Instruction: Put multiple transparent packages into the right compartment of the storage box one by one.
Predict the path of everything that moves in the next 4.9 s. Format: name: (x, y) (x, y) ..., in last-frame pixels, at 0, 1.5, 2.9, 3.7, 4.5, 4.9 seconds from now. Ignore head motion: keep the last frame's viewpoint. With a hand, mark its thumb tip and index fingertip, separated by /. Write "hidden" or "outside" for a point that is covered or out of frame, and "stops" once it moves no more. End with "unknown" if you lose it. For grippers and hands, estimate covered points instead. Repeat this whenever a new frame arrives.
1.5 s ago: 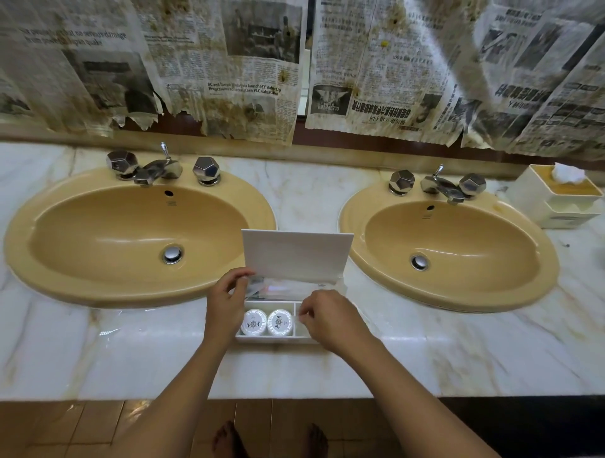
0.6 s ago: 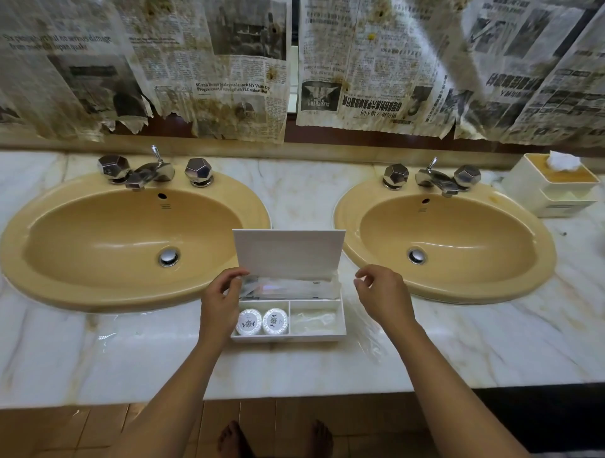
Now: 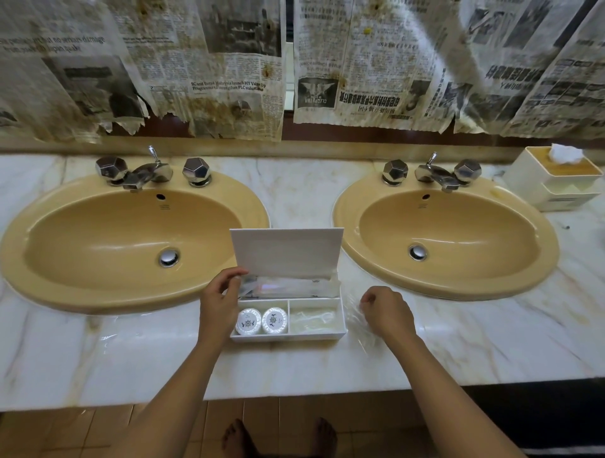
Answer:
small transparent package: (357, 312) (345, 292) (304, 317) (303, 319) hidden hidden
right hand: (375, 305)/(363, 308) (347, 275)/(339, 273) (317, 309)/(307, 315) (322, 318)/(305, 317) (356, 284)/(355, 280) (368, 309)/(358, 308)

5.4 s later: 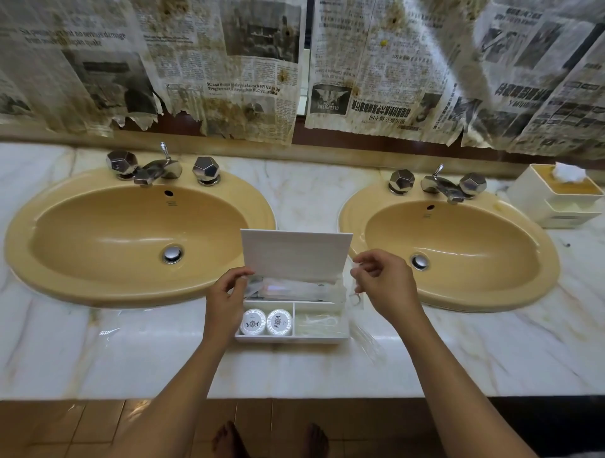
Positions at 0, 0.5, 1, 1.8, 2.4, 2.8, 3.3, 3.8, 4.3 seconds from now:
small transparent package: (356, 294) (303, 323) hidden hidden hidden hidden hidden hidden hidden
small transparent package: hidden hidden hidden (362, 322) (323, 290) (304, 322) hidden hidden hidden
small transparent package: hidden hidden hidden hidden hidden hidden hidden (364, 345) (365, 323)
right hand: (358, 270)/(355, 264) (312, 322)/(312, 335) (307, 307)/(305, 314) (370, 317)/(361, 322) (323, 270)/(320, 270) (306, 319)/(305, 330) (310, 296)/(307, 295) (354, 321)/(360, 306) (375, 313)/(365, 315)

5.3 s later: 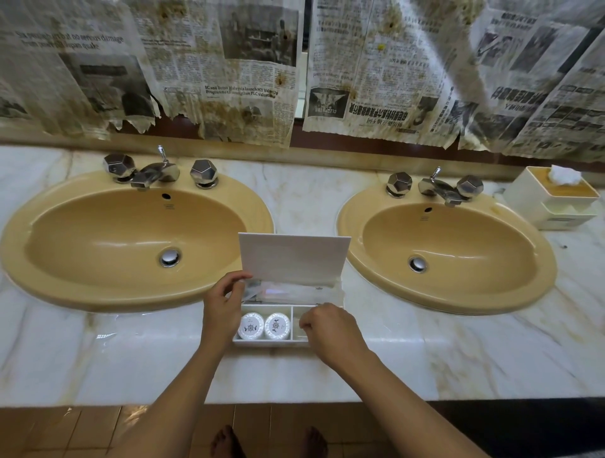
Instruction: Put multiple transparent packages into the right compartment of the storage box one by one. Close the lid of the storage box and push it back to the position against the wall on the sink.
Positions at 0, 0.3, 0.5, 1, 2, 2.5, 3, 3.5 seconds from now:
white storage box with hinged lid: (289, 307) (290, 306) (290, 306) (290, 306) (287, 309) (297, 275) (303, 197) (303, 177)
left hand: (240, 282)/(253, 277) (240, 281)/(250, 276) (241, 278)/(239, 270) (231, 279)/(243, 274) (245, 288)/(239, 274) (264, 257)/(257, 242) (274, 182)/(265, 175) (278, 163)/(270, 160)
right hand: (318, 323)/(303, 330) (303, 303)/(297, 313) (289, 246)/(286, 237) (300, 265)/(282, 268) (305, 289)/(340, 263) (321, 257)/(355, 236) (323, 178)/(351, 167) (319, 160)/(343, 155)

